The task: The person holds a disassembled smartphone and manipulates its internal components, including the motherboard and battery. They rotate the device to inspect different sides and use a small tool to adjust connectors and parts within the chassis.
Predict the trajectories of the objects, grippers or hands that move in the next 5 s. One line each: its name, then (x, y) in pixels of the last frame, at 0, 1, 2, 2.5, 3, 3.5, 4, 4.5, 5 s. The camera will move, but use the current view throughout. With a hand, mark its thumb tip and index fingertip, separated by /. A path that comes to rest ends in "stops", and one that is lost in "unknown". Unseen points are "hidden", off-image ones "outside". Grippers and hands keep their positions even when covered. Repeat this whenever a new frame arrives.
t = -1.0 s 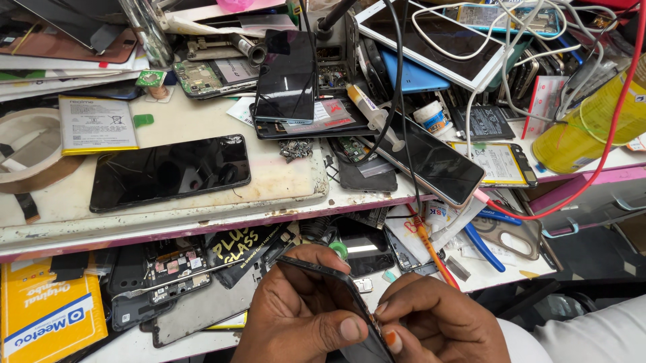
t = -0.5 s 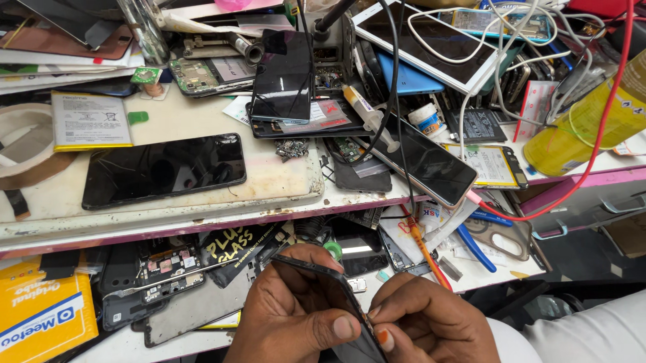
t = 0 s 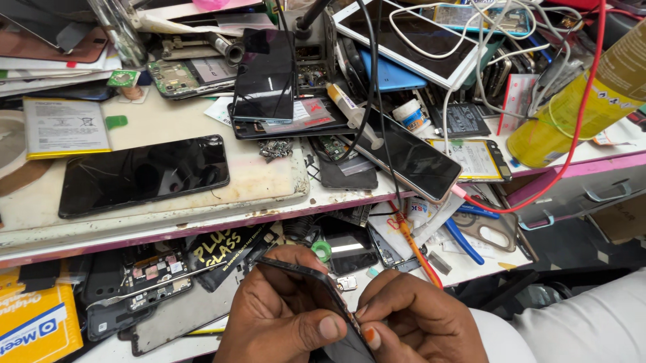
disassembled black smartphone with exposed battery: (323, 317) (323, 314) (323, 316) (323, 315) (322, 316) (322, 316) (322, 316) (322, 316) (307, 294)
left hand: (332, 317)/(318, 266) (333, 310)/(319, 265) (332, 311)/(317, 259) (329, 314)/(318, 265) (327, 314)/(319, 267) (328, 313)/(319, 266) (327, 313)/(318, 266) (328, 315)/(317, 270) (281, 259)/(286, 230)
right hand: (365, 326)/(368, 321) (367, 323)/(369, 319) (371, 324)/(370, 318) (371, 326)/(372, 317) (370, 328)/(372, 316) (371, 327)/(372, 317) (371, 328)/(372, 317) (371, 326)/(373, 316) (336, 332)/(337, 304)

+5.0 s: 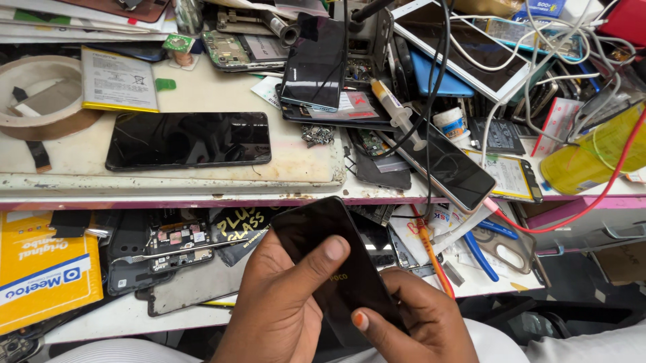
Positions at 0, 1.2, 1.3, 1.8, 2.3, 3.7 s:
disassembled black smartphone with exposed battery: (341, 277) (395, 291) (399, 293) (397, 298) (382, 311) outside
left hand: (330, 238)/(331, 212) (330, 284)/(390, 253) (336, 287)/(387, 265) (324, 264)/(368, 283) (292, 267)/(347, 291) (279, 241)/(247, 216)
right hand: (361, 319)/(363, 292) (437, 289)/(460, 279) (433, 288)/(459, 283) (423, 294)/(452, 289) (422, 317)/(441, 303) outside

